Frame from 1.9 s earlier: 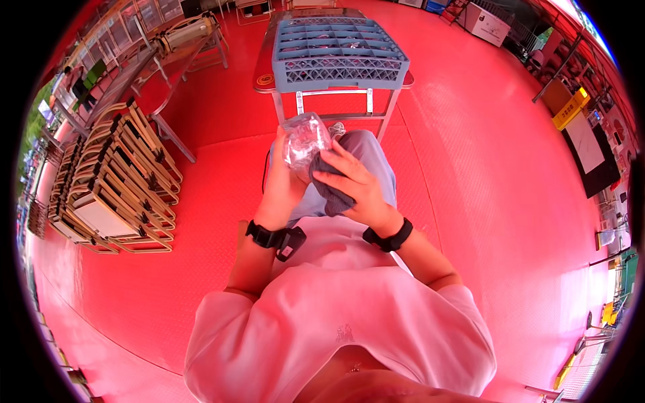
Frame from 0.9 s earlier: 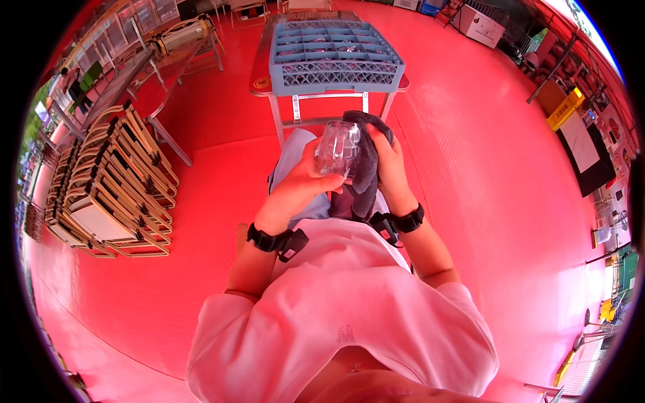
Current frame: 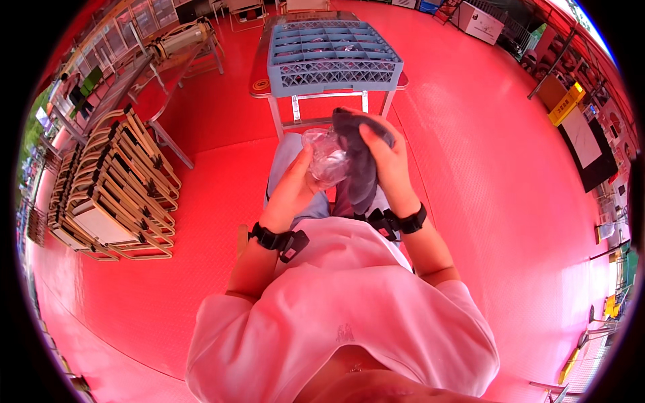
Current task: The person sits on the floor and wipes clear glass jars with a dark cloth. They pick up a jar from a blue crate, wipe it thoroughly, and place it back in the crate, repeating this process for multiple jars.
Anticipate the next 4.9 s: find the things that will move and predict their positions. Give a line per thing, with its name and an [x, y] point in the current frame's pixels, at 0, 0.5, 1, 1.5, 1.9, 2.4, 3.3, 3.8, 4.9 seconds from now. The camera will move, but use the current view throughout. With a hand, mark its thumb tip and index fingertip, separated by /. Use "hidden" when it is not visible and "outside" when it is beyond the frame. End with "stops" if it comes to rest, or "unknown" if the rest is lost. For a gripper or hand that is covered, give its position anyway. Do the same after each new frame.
clear glass jar with handle: [326, 157] [319, 164] [321, 163] [320, 172] [320, 161] [332, 148] [319, 148] [305, 142] [310, 120]
dark grey cloth: [360, 156] [341, 164] [350, 184] [341, 168] [352, 185] [355, 142] [332, 133] [345, 143] [345, 126]
left hand: [308, 141]/[330, 136] [300, 146]/[329, 144] [292, 139]/[326, 140] [305, 145]/[330, 145] [299, 136]/[327, 141] [314, 123]/[339, 127] [312, 122]/[332, 126] [284, 124]/[306, 130] [288, 101]/[314, 106]
right hand: [363, 127]/[351, 117] [340, 142]/[335, 128] [348, 153]/[343, 149] [336, 143]/[326, 135] [343, 154]/[339, 155] [347, 116]/[339, 115] [326, 122]/[324, 112] [346, 125]/[343, 127] [351, 110]/[344, 113]

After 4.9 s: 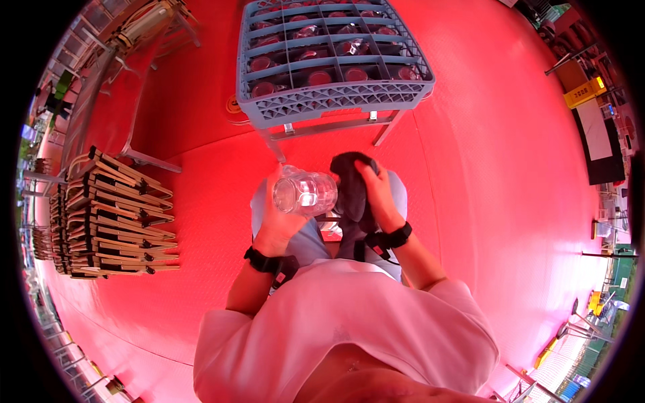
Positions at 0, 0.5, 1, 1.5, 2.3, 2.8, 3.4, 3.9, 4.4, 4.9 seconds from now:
clear glass jar with handle: [305, 193] [310, 208] [324, 210] [315, 217] [318, 226] [316, 188] [325, 212] [325, 202] [321, 205] [322, 190]
dark grey cloth: [351, 186] [316, 206] [352, 187] [349, 213] [343, 206] [354, 196] [345, 194] [369, 186] [340, 184] [348, 189]
left hand: [274, 166]/[309, 167] [290, 178]/[318, 175] [310, 183]/[329, 179] [306, 196]/[325, 183] [321, 218]/[318, 186] [304, 180]/[317, 164] [335, 212]/[331, 177] [322, 213]/[325, 179] [317, 196]/[317, 168] [305, 181]/[312, 165]
right hand: [359, 164]/[349, 161] [319, 202]/[312, 182] [351, 172]/[343, 161] [335, 190]/[325, 181] [329, 202]/[322, 187] [347, 179]/[345, 167] [337, 186]/[328, 173] [368, 171]/[356, 158] [343, 161]/[323, 157] [340, 180]/[330, 164]

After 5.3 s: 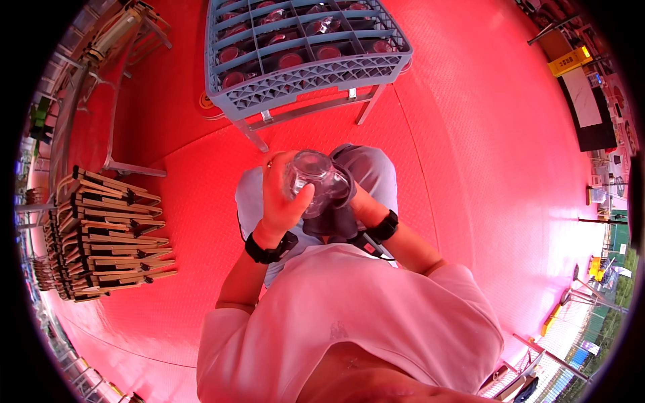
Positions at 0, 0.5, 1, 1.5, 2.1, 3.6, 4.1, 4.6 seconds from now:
clear glass jar with handle: [315, 182] [317, 180] [336, 191] [334, 187] [350, 184] [374, 94] [371, 11] outside
dark grey cloth: [338, 207] [344, 172] [355, 196] [358, 178] [370, 189] [400, 141] [408, 89] [389, 78]
left hand: [313, 185]/[300, 155] [311, 180]/[301, 149] [341, 216]/[333, 160] [335, 210]/[335, 160] [356, 210]/[359, 156] [372, 130]/[363, 68] [352, 25]/outside [374, 4]/outside
right hand: [322, 182]/[309, 168] [328, 167]/[324, 145] [333, 187]/[324, 172] [339, 186]/[328, 154] [343, 188]/[330, 164] [381, 136]/[375, 119] [411, 74]/[409, 61] [387, 75]/[390, 51]

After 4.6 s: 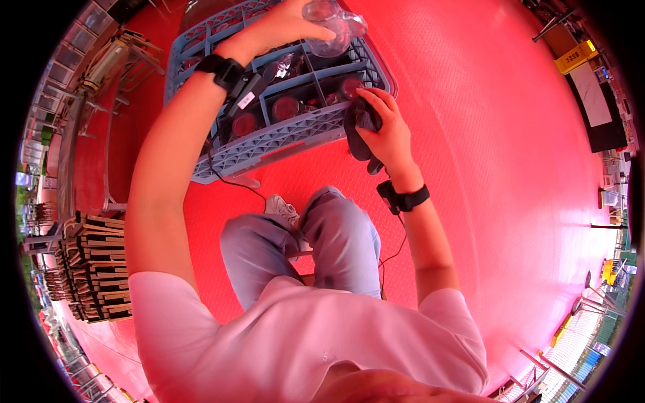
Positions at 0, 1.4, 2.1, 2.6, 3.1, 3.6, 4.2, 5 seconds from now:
clear glass jar with handle: [332, 27] [338, 59] [329, 57] stops
dark grey cloth: [361, 128] [360, 130] [359, 131] [359, 132] [358, 132] [359, 133] [356, 129] [359, 158]
clear glass jar with handle: [281, 70] [281, 70] [281, 70] [287, 65] [288, 64] [290, 62] [287, 55] [237, 229]
left hand: [332, 33]/[334, 5] [331, 66]/[328, 46] [295, 36]/[281, 39] [290, 82]/[273, 79] [294, 79]/[276, 68] [297, 80]/[282, 72] [297, 74]/[275, 70] [246, 223]/[246, 195]
right hand: [360, 124]/[360, 92] [357, 124]/[361, 92] [361, 124]/[363, 90] [360, 123]/[362, 91] [359, 124]/[361, 89] [360, 123]/[363, 90] [356, 123]/[361, 89] [358, 140]/[362, 110]

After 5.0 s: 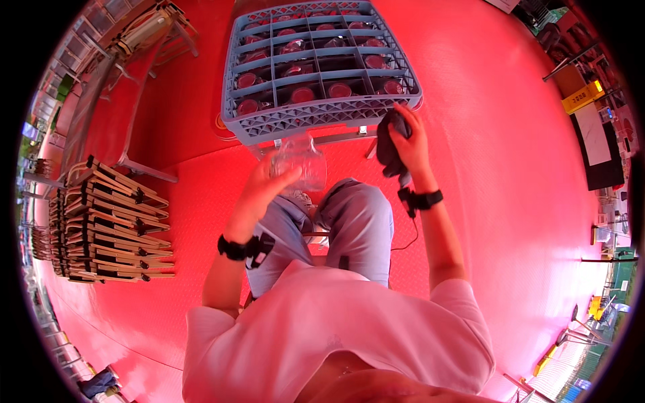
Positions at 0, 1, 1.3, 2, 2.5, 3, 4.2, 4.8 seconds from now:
dark grey cloth: [391, 142] [338, 227] [336, 220] [315, 215] [344, 206] [303, 221] [333, 211] [304, 216]
clear glass jar with handle: [299, 164] [312, 229] [316, 235] [306, 226] [313, 221] [308, 233] [299, 216] [301, 225]
left hand: [297, 170]/[295, 152] [309, 214]/[321, 207] [315, 215]/[327, 213] [289, 200]/[307, 200] [303, 201]/[317, 200] [291, 207]/[305, 201] [287, 200]/[301, 197] [287, 205]/[303, 200]
right hand: [391, 128]/[399, 104] [327, 205]/[321, 201] [325, 203]/[324, 193] [304, 215]/[304, 204] [336, 194]/[335, 187] [296, 227]/[292, 214] [326, 202]/[322, 188] [298, 215]/[296, 197]

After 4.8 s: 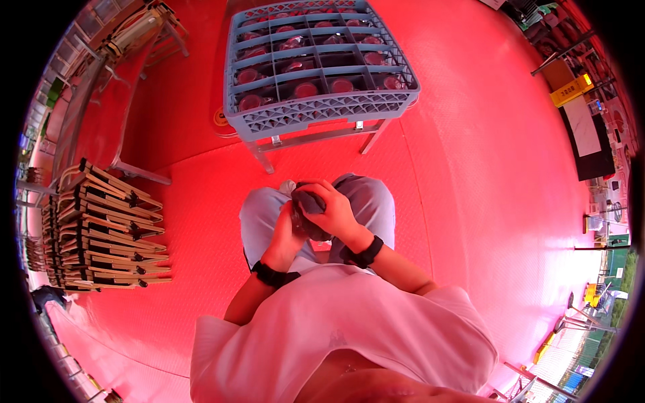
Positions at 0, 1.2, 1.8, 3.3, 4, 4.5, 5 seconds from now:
dark grey cloth: [311, 210] [300, 208] [321, 210] [325, 197] [326, 206] [326, 212] [335, 203]
right hand: [306, 208]/[302, 191] [300, 216]/[295, 195] [318, 192]/[312, 184] [324, 194]/[321, 176] [327, 192]/[325, 179] [324, 192]/[321, 185] [335, 187]/[329, 178]

